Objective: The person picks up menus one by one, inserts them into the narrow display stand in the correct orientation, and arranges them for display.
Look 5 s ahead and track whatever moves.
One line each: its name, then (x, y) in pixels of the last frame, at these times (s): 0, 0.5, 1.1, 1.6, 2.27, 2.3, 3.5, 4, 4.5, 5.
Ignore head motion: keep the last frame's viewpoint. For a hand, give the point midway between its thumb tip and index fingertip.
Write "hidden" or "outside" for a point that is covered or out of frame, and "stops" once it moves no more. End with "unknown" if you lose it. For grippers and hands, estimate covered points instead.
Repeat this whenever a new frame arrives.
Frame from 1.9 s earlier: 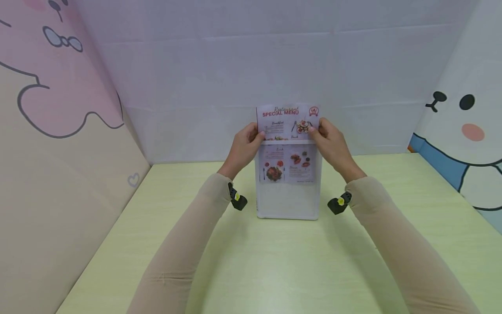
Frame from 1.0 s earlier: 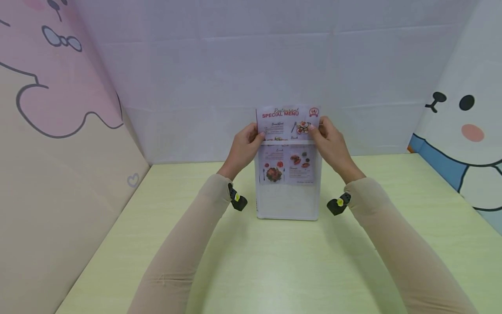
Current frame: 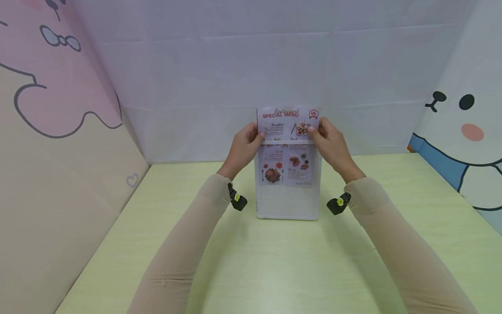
special menu sheet: (288, 148) (287, 150) (287, 150) (287, 152) (287, 153) (287, 153) (286, 157) (286, 156) (286, 158) (287, 161)

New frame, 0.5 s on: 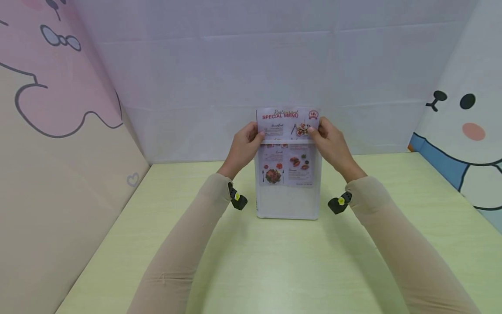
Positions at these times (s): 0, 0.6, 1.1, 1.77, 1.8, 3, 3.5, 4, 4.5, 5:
special menu sheet: (287, 149) (287, 150) (287, 152) (287, 152) (287, 152) (287, 156) (287, 156) (287, 158) stops

